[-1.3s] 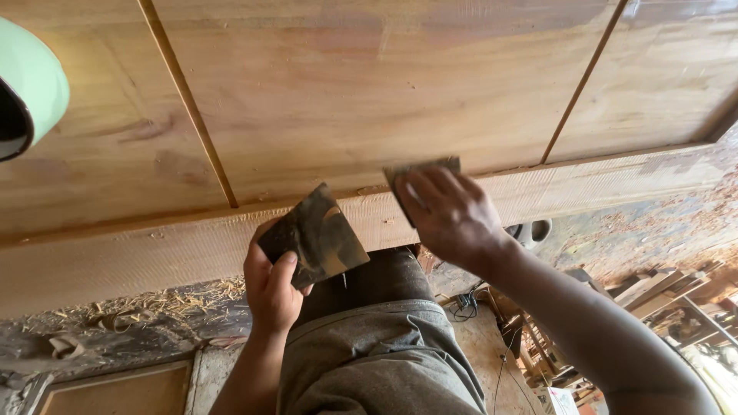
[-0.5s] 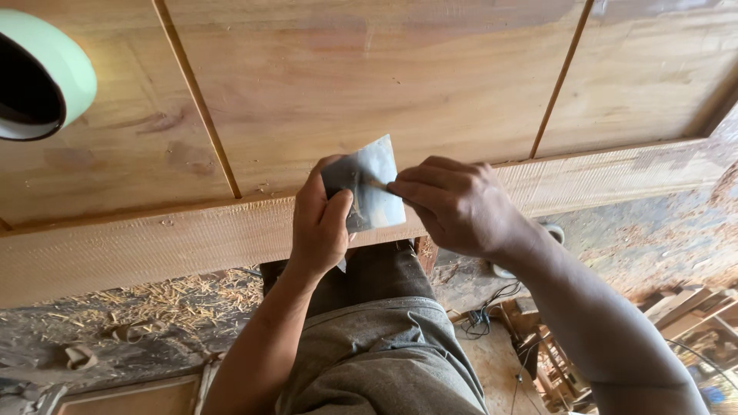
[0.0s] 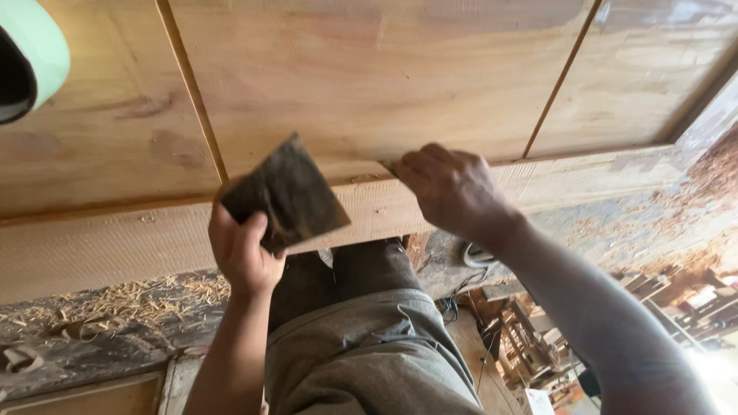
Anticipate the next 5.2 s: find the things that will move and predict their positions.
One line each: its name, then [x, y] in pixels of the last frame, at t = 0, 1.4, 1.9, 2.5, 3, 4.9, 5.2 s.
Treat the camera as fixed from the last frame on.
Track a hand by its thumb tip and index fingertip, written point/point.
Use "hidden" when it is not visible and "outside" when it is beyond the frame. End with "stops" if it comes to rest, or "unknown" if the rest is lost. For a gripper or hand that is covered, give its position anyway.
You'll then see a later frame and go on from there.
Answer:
wide metal putty scraper: [288, 198] [308, 229] [395, 238] [404, 243] [373, 209] [363, 222] [295, 215]
small metal putty scraper: [395, 169] [425, 178] [465, 232] [454, 244] [507, 172] [473, 146] [351, 104]
left hand: [259, 215]/[257, 178] [280, 244]/[285, 212] [371, 249]/[371, 224] [379, 248]/[384, 215] [357, 231]/[349, 206] [374, 255]/[346, 252] [313, 239]/[280, 237]
right hand: [416, 171]/[397, 168] [424, 174]/[406, 170] [475, 228]/[464, 208] [470, 256]/[454, 252] [506, 190]/[498, 178] [480, 137]/[470, 138] [362, 99]/[348, 99]

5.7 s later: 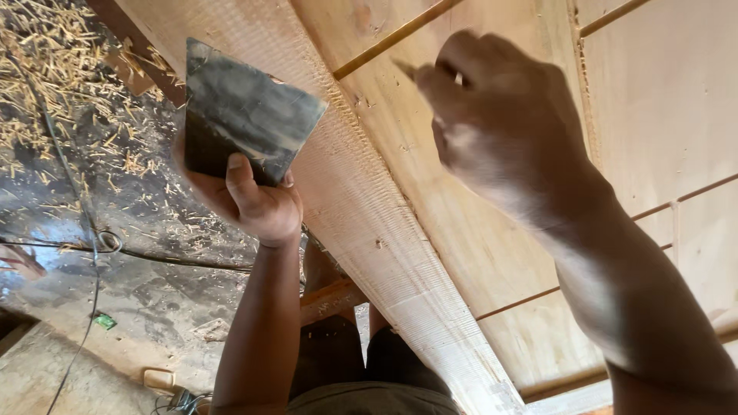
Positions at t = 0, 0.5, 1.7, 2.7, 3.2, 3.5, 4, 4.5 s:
wide metal putty scraper: [246, 113] [268, 122] [256, 106] [169, 88] [375, 275] [442, 282] [349, 263] [320, 256]
small metal putty scraper: [415, 73] [392, 88] hidden hidden [490, 284] [518, 317] [510, 221] [353, 66]
left hand: [234, 158]/[196, 114] [250, 158]/[227, 118] [235, 155]/[203, 111] [114, 128]/[151, 137] [356, 288]/[359, 272] [412, 285]/[427, 261] [316, 271]/[332, 239] [287, 268]/[300, 232]
right hand: [425, 81]/[422, 89] [454, 91]/[405, 86] [423, 156]/[430, 169] [455, 259]/[469, 268] [511, 305]/[492, 292] [512, 333]/[507, 326] [510, 218]/[507, 209] [369, 66]/[361, 63]

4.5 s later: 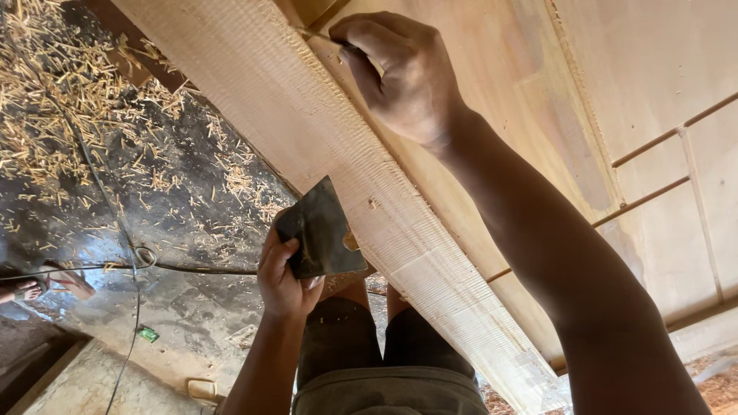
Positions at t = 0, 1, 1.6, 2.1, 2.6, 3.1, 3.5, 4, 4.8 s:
wide metal putty scraper: [322, 232] [334, 233] [347, 236] [390, 234] [415, 213] [275, 225] [289, 227] [318, 234] [358, 239]
small metal putty scraper: [326, 40] [411, 181] [456, 249] [517, 263] [485, 270] [315, 40] [318, 106] [408, 215] [486, 290]
left hand: [291, 243]/[302, 210] [306, 243]/[319, 212] [321, 247]/[332, 215] [364, 241]/[373, 213] [380, 217]/[400, 203] [245, 242]/[259, 199] [259, 238]/[274, 200] [290, 243]/[308, 205] [335, 249]/[353, 215]
right hand: [340, 40]/[332, 36] [442, 183]/[403, 178] [484, 254]/[447, 245] [525, 267]/[513, 258] [491, 273]/[489, 260] [347, 52]/[302, 50] [368, 104]/[325, 106] [439, 217]/[405, 209] [505, 287]/[476, 274]

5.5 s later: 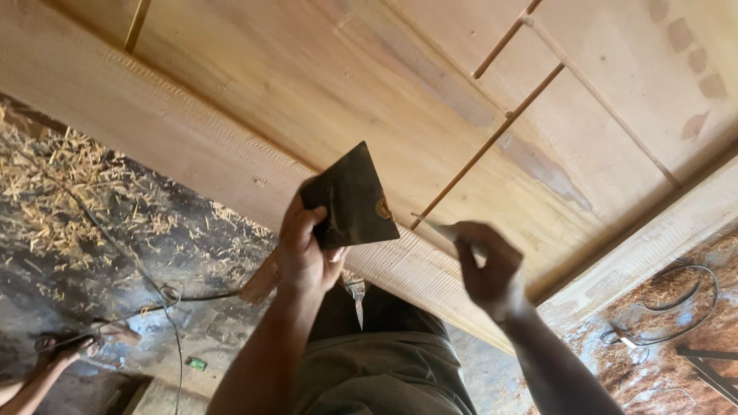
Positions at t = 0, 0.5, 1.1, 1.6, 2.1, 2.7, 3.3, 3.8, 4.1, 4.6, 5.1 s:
wide metal putty scraper: [351, 201] [292, 183] [290, 85] [227, 135] [227, 161] [228, 168] [236, 172] [250, 174] [245, 176] [255, 187] [264, 196]
small metal putty scraper: [444, 231] [472, 236] [393, 208] [356, 203] [363, 202] [341, 194] [405, 215] [351, 206] [377, 209] [371, 224] [371, 218]
left hand: [320, 209]/[333, 183] [265, 188]/[275, 162] [260, 108]/[264, 83] [195, 145]/[203, 128] [197, 163]/[203, 147] [197, 177]/[202, 159] [210, 178]/[213, 160] [223, 180]/[226, 160] [217, 183]/[222, 164] [228, 193]/[234, 173] [238, 201]/[244, 180]
right hand: [459, 238]/[456, 225] [480, 227]/[482, 211] [397, 209]/[400, 204] [371, 216]/[360, 201] [372, 205]/[363, 192] [350, 204]/[332, 193] [411, 220]/[406, 207] [368, 207]/[354, 191] [392, 210]/[377, 205] [384, 224]/[367, 217] [373, 216]/[369, 204]

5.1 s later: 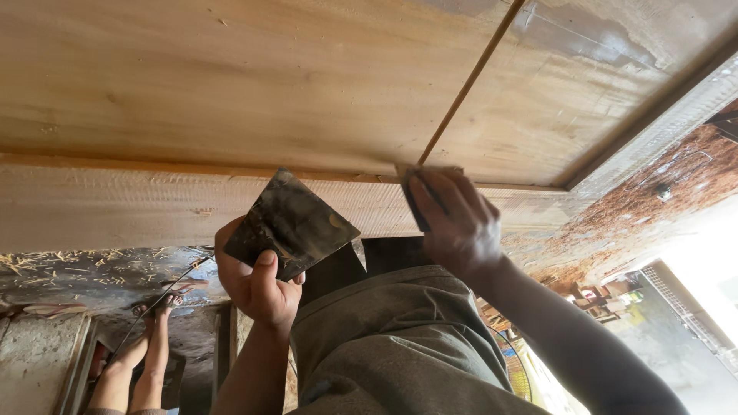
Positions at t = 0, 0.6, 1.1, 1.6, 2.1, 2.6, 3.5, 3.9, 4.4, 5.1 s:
wide metal putty scraper: [291, 226] [355, 224] [337, 238] [319, 282] [349, 279] [390, 252] [326, 273] [319, 265] [328, 267] [341, 268]
small metal putty scraper: [420, 191] [458, 205] [438, 216] [410, 208] [385, 200] [444, 249] [47, 114] outside [323, 192] [415, 188]
left hand: [268, 250]/[257, 218] [331, 243]/[321, 211] [315, 267]/[305, 235] [310, 310]/[294, 280] [341, 304]/[325, 277] [376, 277]/[361, 250] [313, 294]/[304, 269] [303, 288]/[296, 261] [312, 290]/[300, 254] [325, 291]/[313, 256]
right hand: [421, 186]/[411, 176] [472, 212]/[467, 179] [458, 219]/[430, 212] [303, 176]/[314, 161] [401, 192]/[399, 184] [462, 233]/[442, 248] [83, 106]/[65, 105] outside [355, 180]/[318, 179] [455, 175]/[404, 178]

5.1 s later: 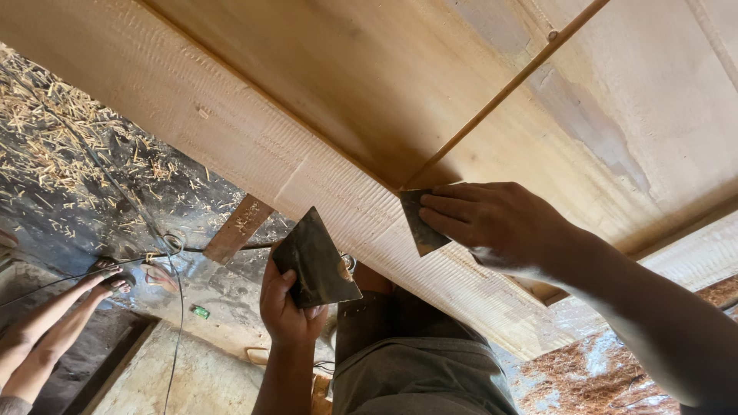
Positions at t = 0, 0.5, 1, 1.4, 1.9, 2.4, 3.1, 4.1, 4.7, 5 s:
wide metal putty scraper: [315, 262] [299, 284] [264, 366] [346, 367] [440, 270] [501, 228] [421, 176] [462, 169] [502, 202] [515, 211]
small metal putty scraper: [424, 219] [421, 215] [409, 300] [453, 297] [523, 291] [570, 335] [545, 257] [580, 265] [580, 288] [570, 287]
left hand: [287, 274]/[296, 236] [269, 300]/[271, 258] [222, 368]/[239, 331] [317, 364]/[333, 343] [402, 279]/[409, 253] [469, 227]/[479, 215] [389, 187]/[399, 159] [427, 171]/[444, 152] [473, 205]/[490, 184] [485, 214]/[500, 195]
right hand: [465, 226]/[420, 204] [435, 220]/[425, 211] [404, 246]/[402, 235] [423, 232]/[422, 228] [535, 280]/[529, 280] [581, 329]/[583, 311] [556, 264]/[549, 254] [585, 265]/[567, 253] [597, 282]/[570, 270] [569, 280]/[567, 268]

